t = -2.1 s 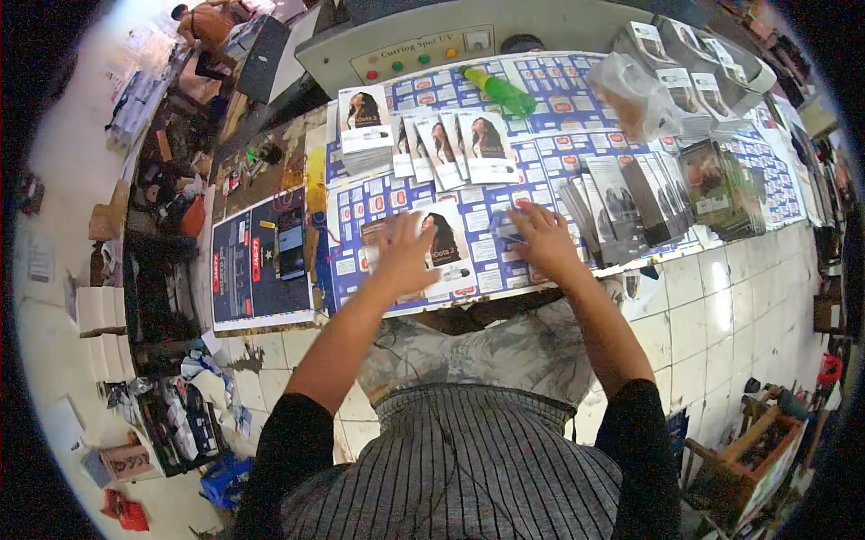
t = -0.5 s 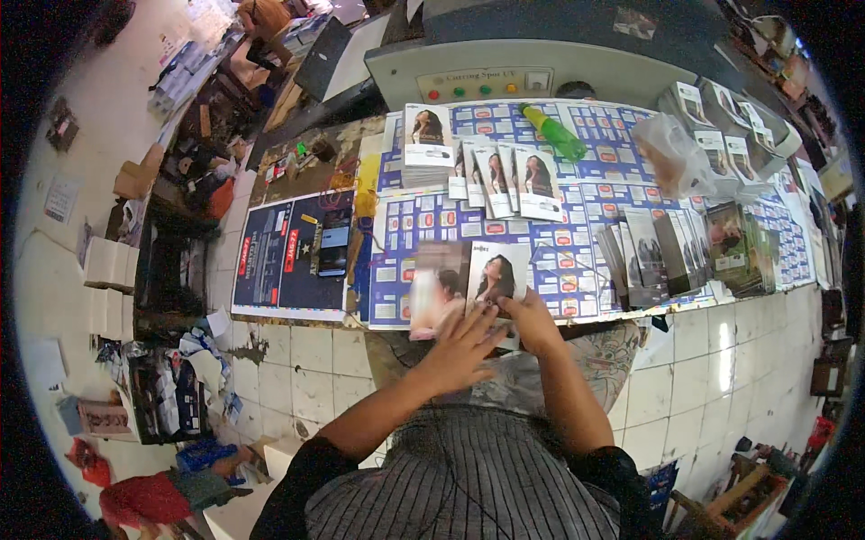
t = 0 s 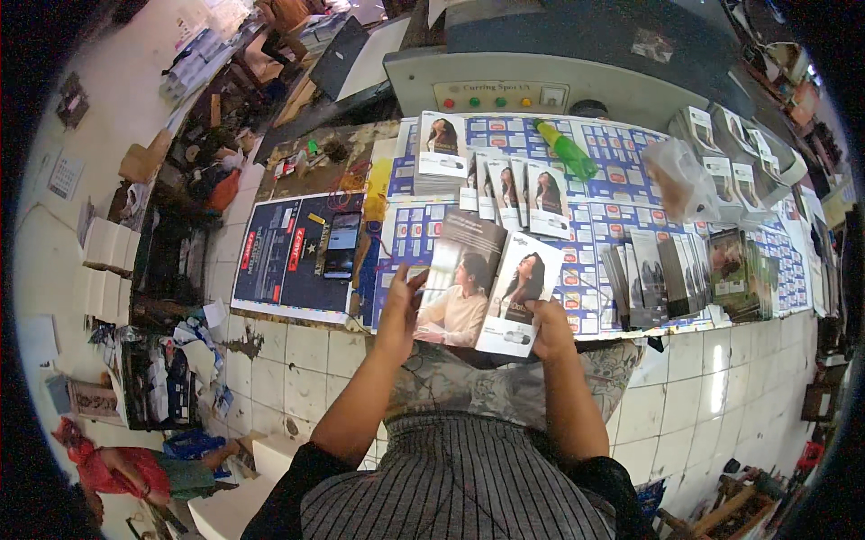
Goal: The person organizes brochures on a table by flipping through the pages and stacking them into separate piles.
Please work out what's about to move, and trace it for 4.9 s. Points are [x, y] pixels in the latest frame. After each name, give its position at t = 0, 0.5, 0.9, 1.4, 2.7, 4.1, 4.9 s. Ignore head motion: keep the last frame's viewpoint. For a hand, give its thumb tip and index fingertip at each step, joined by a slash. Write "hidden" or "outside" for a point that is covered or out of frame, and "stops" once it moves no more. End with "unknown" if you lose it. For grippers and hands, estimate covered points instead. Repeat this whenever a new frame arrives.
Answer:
folded brochure bundle with woman on cover: [488, 288] [462, 274] [480, 303] [496, 291] [478, 285] [476, 291] [478, 293]
left hand: [395, 279]/[405, 260] [443, 299]/[449, 288] [483, 343]/[479, 315] [498, 302]/[493, 270] [463, 317]/[453, 262] [456, 323]/[453, 265] [453, 324]/[454, 267]
right hand: [525, 300]/[520, 283] [500, 287]/[501, 272] [513, 296]/[507, 290] [525, 289]/[533, 281] [493, 283]/[491, 253] [467, 291]/[467, 260] [475, 285]/[478, 256]

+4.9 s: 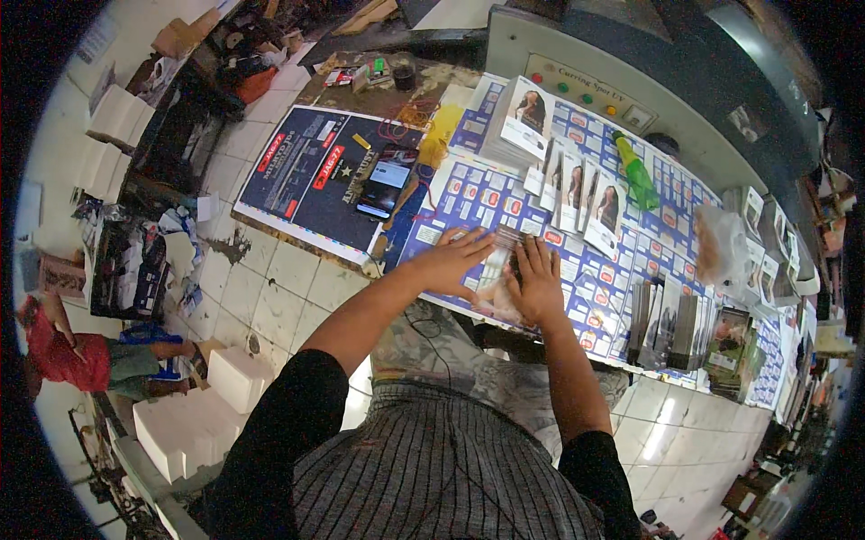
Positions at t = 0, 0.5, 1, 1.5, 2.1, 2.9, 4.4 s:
folded brochure bundle with woman on cover: [508, 277] [508, 276] [503, 275] [502, 274] [504, 274] [504, 272] [621, 225]
clear flat creasing tool: hidden hidden hidden hidden [586, 305] [545, 279] [617, 298]

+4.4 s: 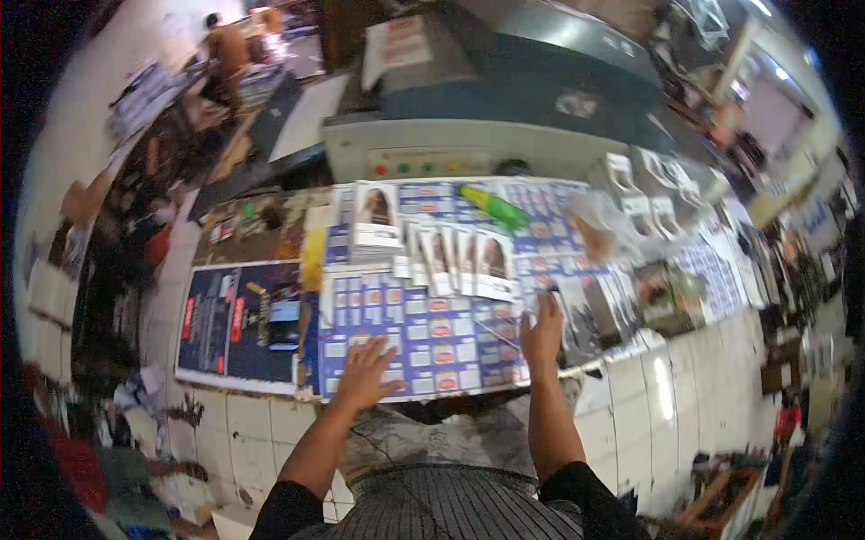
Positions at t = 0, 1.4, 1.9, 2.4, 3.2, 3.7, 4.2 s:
folded brochure bundle with woman on cover: [557, 313] [424, 349] [414, 346] [421, 356] [430, 354] [435, 350] [406, 354]
left hand: [404, 381]/[393, 346] [414, 360]/[423, 361] [409, 362]/[422, 361] [401, 354]/[399, 346] [432, 365]/[422, 337] [431, 368]/[424, 337] [382, 360]/[377, 337]
right hand: [521, 315]/[540, 294] [434, 368]/[450, 338] [428, 369]/[437, 342] [445, 358]/[444, 350] [462, 350]/[470, 341] [457, 353]/[450, 347] [417, 366]/[416, 339]

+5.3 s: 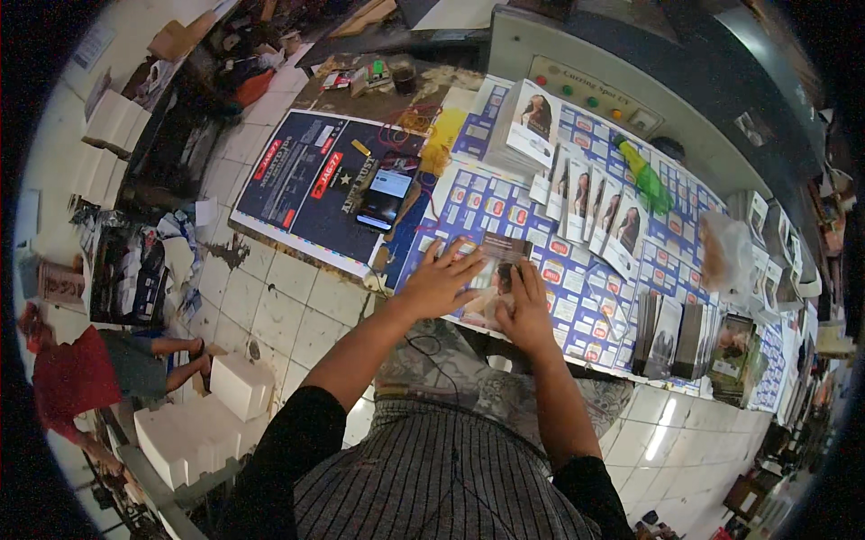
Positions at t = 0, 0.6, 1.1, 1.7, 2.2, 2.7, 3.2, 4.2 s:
folded brochure bundle with woman on cover: [495, 283] [497, 281] [497, 280] [497, 282] [491, 280] [493, 281] [490, 281] [623, 229]
clear flat creasing tool: [612, 320] [612, 320] [612, 320] [612, 320] [568, 311] [573, 247] [547, 337] hidden
right hand: [502, 301]/[515, 265] [502, 299]/[515, 264] [502, 299]/[516, 263] [540, 295]/[566, 268] [547, 313]/[569, 286] [550, 258]/[554, 231] [540, 336]/[526, 319] [607, 244]/[621, 229]

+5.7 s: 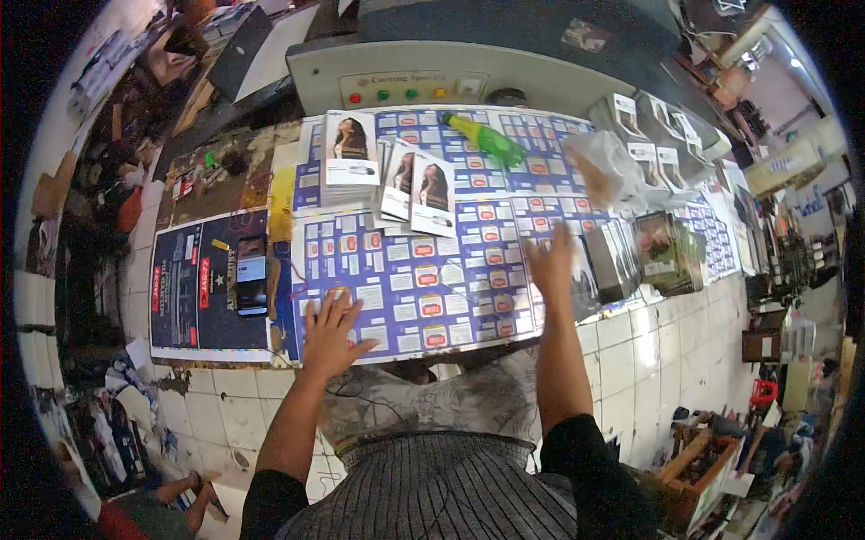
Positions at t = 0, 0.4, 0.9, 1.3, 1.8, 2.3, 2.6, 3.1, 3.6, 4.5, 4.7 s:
folded brochure bundle with woman on cover: [573, 270] [497, 277] [397, 316] [397, 314] [389, 311] [409, 315] [418, 310] [417, 310] [414, 309] [395, 310] [397, 309]
right hand: [525, 239]/[556, 217] [499, 310]/[499, 283] [475, 295]/[492, 267] [407, 327]/[427, 286] [401, 339]/[404, 310] [443, 308]/[444, 291] [451, 300]/[458, 283] [461, 296]/[453, 286] [415, 310]/[413, 280] [388, 324]/[387, 284] [388, 323]/[387, 284]

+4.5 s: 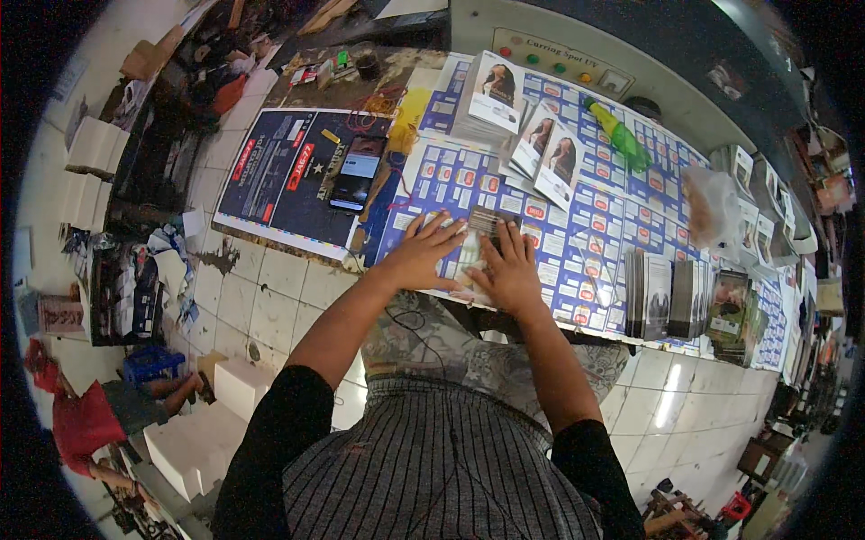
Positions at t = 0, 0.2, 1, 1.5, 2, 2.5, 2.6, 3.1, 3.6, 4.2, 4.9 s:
folded brochure bundle with woman on cover: [485, 256] [487, 256] [486, 256] [482, 256] [483, 255] [481, 257] [480, 256] [484, 256] [612, 141] [579, 174] [579, 174]
folded brochure bundle with grey back page: [655, 297] [655, 297] [655, 297] [655, 297] [655, 297] [655, 297] [655, 297] [655, 297] [655, 297] [649, 287] [489, 256]
clear flat creasing tool: hidden hidden [582, 261] [514, 278] [540, 216] [514, 290] [534, 292] hidden hidden hidden hidden
right hand: [471, 268]/[484, 230] [471, 267]/[485, 230] [574, 259]/[598, 240] [512, 290]/[513, 262] [536, 222]/[539, 197] [523, 299]/[513, 280] [538, 298]/[531, 278] [495, 270]/[502, 259] [609, 181]/[615, 159] [627, 304]/[650, 294] [551, 285]/[580, 263]

